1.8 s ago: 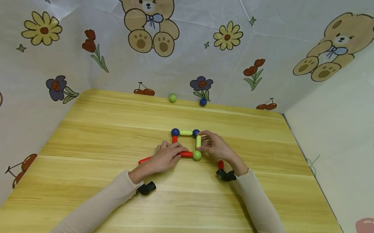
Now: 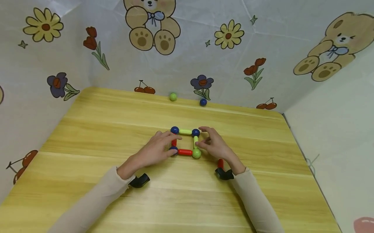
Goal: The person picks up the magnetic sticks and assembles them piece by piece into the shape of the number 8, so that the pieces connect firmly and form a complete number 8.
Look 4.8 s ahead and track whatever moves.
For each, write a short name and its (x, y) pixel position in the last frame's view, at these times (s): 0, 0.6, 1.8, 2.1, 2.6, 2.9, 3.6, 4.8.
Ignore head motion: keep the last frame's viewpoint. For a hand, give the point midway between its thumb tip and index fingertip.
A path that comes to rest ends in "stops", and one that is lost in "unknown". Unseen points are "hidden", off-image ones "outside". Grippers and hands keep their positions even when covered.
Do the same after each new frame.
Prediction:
red magnetic stick: hidden (149, 157) (148, 152) (163, 147) (172, 152) stops
left hand: (181, 147) (155, 156) (154, 153) (168, 148) (175, 152) (176, 152) (176, 148) (207, 102)
right hand: (199, 137) (195, 146) (198, 140) stops

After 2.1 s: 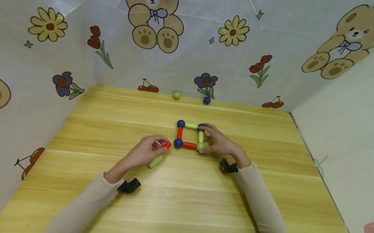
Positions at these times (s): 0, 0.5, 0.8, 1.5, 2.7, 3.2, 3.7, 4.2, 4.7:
red magnetic stick: (166, 146) (175, 151) stops
blue magnetic ball: (206, 100) (206, 100) (206, 100) (206, 100) (206, 100) (200, 98) (185, 108) (169, 131) (166, 154)
left hand: (170, 147) (178, 151) (179, 152) (179, 147) (211, 101) (206, 101) (191, 111) (174, 134) (171, 158)

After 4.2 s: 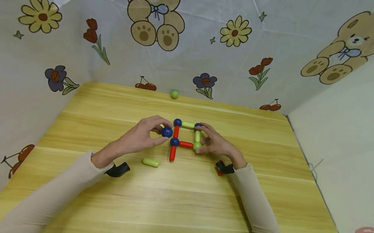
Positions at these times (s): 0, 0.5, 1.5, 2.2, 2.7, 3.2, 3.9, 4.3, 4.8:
blue magnetic ball: (167, 132) (163, 155) (167, 166) stops
light green magnetic stick: (150, 162) (150, 162) (150, 162) (150, 162) (150, 162) (152, 159) (179, 154) (183, 157) (185, 158)
left hand: (172, 135) (168, 159) (171, 170) (172, 168) (152, 165) (150, 159) (177, 157) (180, 161) (174, 168)
right hand: (198, 140) (198, 140) (197, 140) (198, 140) (197, 140) (198, 139) (190, 154) (186, 157) (187, 157)

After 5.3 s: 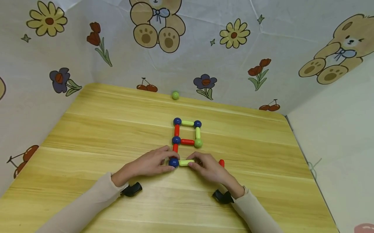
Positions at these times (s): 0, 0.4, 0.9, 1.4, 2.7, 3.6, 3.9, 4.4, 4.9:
green magnetic ball: (175, 95) (175, 95) (175, 95) (175, 95) (185, 103) (200, 159) (199, 162) (198, 165) (196, 165)
right hand: (190, 164) (188, 166) (188, 167) (194, 123) (184, 105) (198, 163) (197, 165) (196, 168) (194, 168)

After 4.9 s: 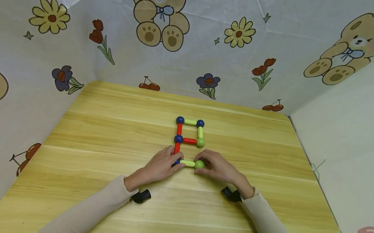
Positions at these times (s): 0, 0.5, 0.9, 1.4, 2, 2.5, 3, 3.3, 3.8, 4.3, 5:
red magnetic stick: (223, 167) (223, 167) (223, 167) (224, 167) (213, 154) (203, 152) stops
right hand: (197, 168) (204, 162) (221, 161) (225, 168) (213, 157) (203, 153) stops

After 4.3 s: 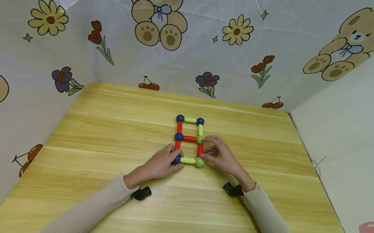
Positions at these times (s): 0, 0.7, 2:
left hand: (184, 164) (183, 161) (182, 143)

